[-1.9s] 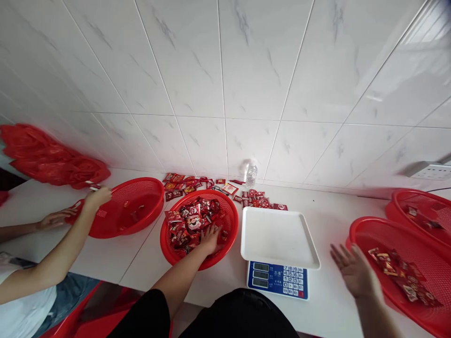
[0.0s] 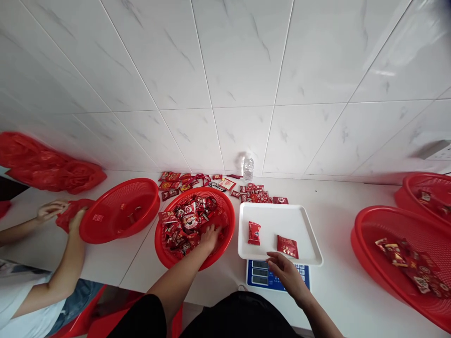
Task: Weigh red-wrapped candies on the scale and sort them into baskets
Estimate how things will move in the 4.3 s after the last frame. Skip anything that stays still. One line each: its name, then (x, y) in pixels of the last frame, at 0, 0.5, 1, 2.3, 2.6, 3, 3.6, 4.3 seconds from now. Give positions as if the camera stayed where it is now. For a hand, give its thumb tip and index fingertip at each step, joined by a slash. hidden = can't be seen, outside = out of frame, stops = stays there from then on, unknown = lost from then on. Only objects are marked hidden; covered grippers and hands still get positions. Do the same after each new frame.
left hand: (223, 233)/(221, 227) (219, 235)/(218, 231) (231, 224)/(229, 224) (245, 222)/(244, 221) (227, 240)/(228, 231) (229, 230)/(230, 227) (186, 253)/(188, 254) (256, 234)/(265, 231)
right hand: (271, 261)/(268, 255) (269, 260)/(265, 254) (274, 266)/(269, 258) (287, 258)/(282, 251) (288, 256)/(284, 246) (287, 258)/(283, 248) stops

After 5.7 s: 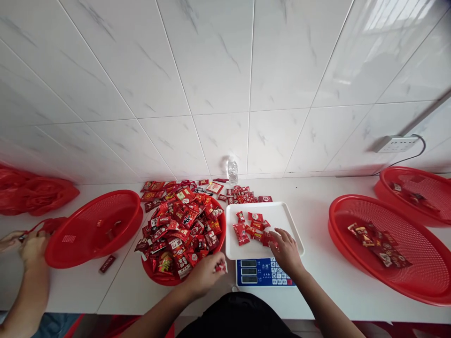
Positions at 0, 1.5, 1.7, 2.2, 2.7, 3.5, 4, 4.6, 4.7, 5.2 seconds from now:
handful of red-wrapped candies: hidden (251, 233) (248, 238) (246, 241) (237, 241) (249, 238) (248, 238) (243, 232) (239, 230) (232, 246)
red and yellow candy: (256, 224) hidden hidden hidden hidden hidden (256, 248) stops
left hand: (221, 270)/(223, 266) (255, 241)/(255, 226) (255, 230)/(256, 223) (248, 227)/(250, 224) (237, 229)/(238, 231) (250, 223)/(254, 224) (247, 226)/(251, 229) (242, 223)/(246, 225) (239, 222)/(242, 225) (232, 236)/(236, 241)
right hand: (272, 242)/(269, 232) (257, 242)/(253, 235) (255, 242)/(248, 232) (247, 232)/(249, 222) (249, 226)/(249, 214) (251, 219)/(249, 225) (254, 221)/(254, 215) (256, 220)/(255, 222) (262, 218)/(261, 221) (263, 231)/(262, 227)

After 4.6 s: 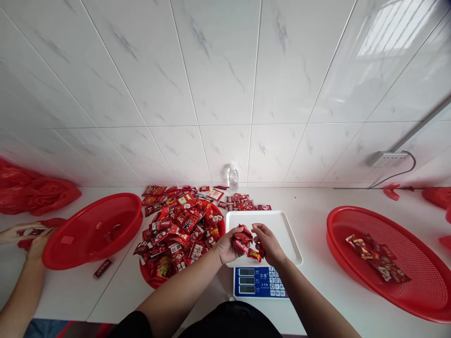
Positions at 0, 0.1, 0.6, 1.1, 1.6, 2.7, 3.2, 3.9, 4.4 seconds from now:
handful of red-wrapped candies: (242, 240) (238, 238) (231, 254) (234, 260) (232, 264) (119, 229) stops
left hand: (242, 228)/(246, 230) (239, 227)/(242, 230) (232, 242)/(236, 246) (234, 247)/(238, 254) (225, 250)/(230, 258) unknown
right hand: (255, 225)/(255, 228) (262, 225)/(261, 228) (262, 237)/(261, 234) (253, 243)/(251, 239) (228, 252)/(225, 247) (229, 275)/(233, 265) (242, 268)/(242, 255) (244, 265)/(243, 254) (246, 261)/(244, 253)

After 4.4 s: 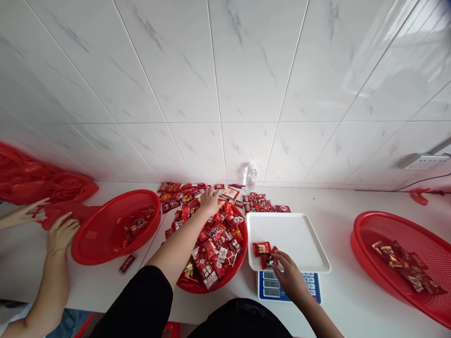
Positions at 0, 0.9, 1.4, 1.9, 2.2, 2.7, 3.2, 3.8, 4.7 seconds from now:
bunch of red and cream candy packets: (262, 251) (262, 251) (268, 241) (266, 239) (266, 239) (266, 239) (266, 239) (266, 239) (270, 234)
left hand: (226, 203)/(222, 191) (239, 219)/(242, 209) (264, 252)/(269, 237) (259, 252)/(266, 247) (238, 241)/(243, 237) (221, 237)/(222, 230) (239, 256)/(238, 262) (243, 268)/(246, 271) (263, 251)/(262, 247)
right hand: (275, 264)/(271, 256) (278, 264)/(273, 254) (282, 265)/(278, 253) (280, 255)/(277, 241) (274, 255)/(270, 241) (268, 259)/(263, 248) (255, 276)/(252, 264) (251, 285)/(250, 285) (274, 247)/(271, 234)

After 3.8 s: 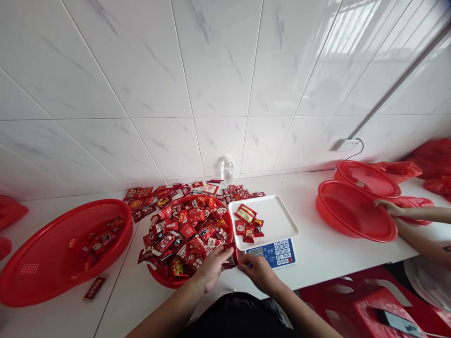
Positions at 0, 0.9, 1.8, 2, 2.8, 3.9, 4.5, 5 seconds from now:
bunch of red and cream candy packets: (248, 223) (251, 219) (255, 213) (255, 216) (257, 231) (264, 228) (307, 216) (342, 206)
red candy with white label: hidden (243, 227) (242, 224) (243, 225) (241, 223) (247, 228) (244, 236) (253, 232)
left hand: (232, 249)/(235, 252) (247, 234)/(246, 231) (245, 232)/(247, 230) (246, 234)/(248, 230) (242, 226)/(241, 225) (255, 228)/(252, 227) (247, 230)/(244, 231) (261, 237)/(256, 232)
right hand: (241, 263)/(240, 265) (256, 229)/(252, 219) (253, 218)/(254, 207) unknown

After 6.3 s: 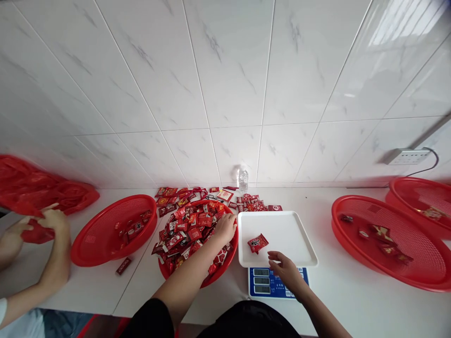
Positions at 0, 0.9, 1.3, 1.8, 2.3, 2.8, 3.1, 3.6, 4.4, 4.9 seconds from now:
small dark red candy: (232, 217) (245, 228) stops
orange-red candy: hidden hidden hidden hidden hidden (233, 210) (256, 243) (248, 247) stops
left hand: (237, 225)/(239, 219) (253, 249)/(258, 239) (218, 223)/(220, 216) (237, 225)/(241, 222) (229, 220)/(231, 211) (229, 217)/(236, 216) (254, 244)/(260, 238) (243, 260)/(250, 253) (201, 225)/(198, 216) (203, 224)/(205, 222)
right hand: (271, 261)/(267, 255) (265, 263)/(257, 244) (268, 266)/(262, 252) (269, 266)/(263, 254) (271, 268)/(266, 255) (270, 267)/(264, 255) (268, 261)/(260, 248) (261, 240)/(256, 227) (262, 261)/(261, 246) (265, 264)/(261, 251)

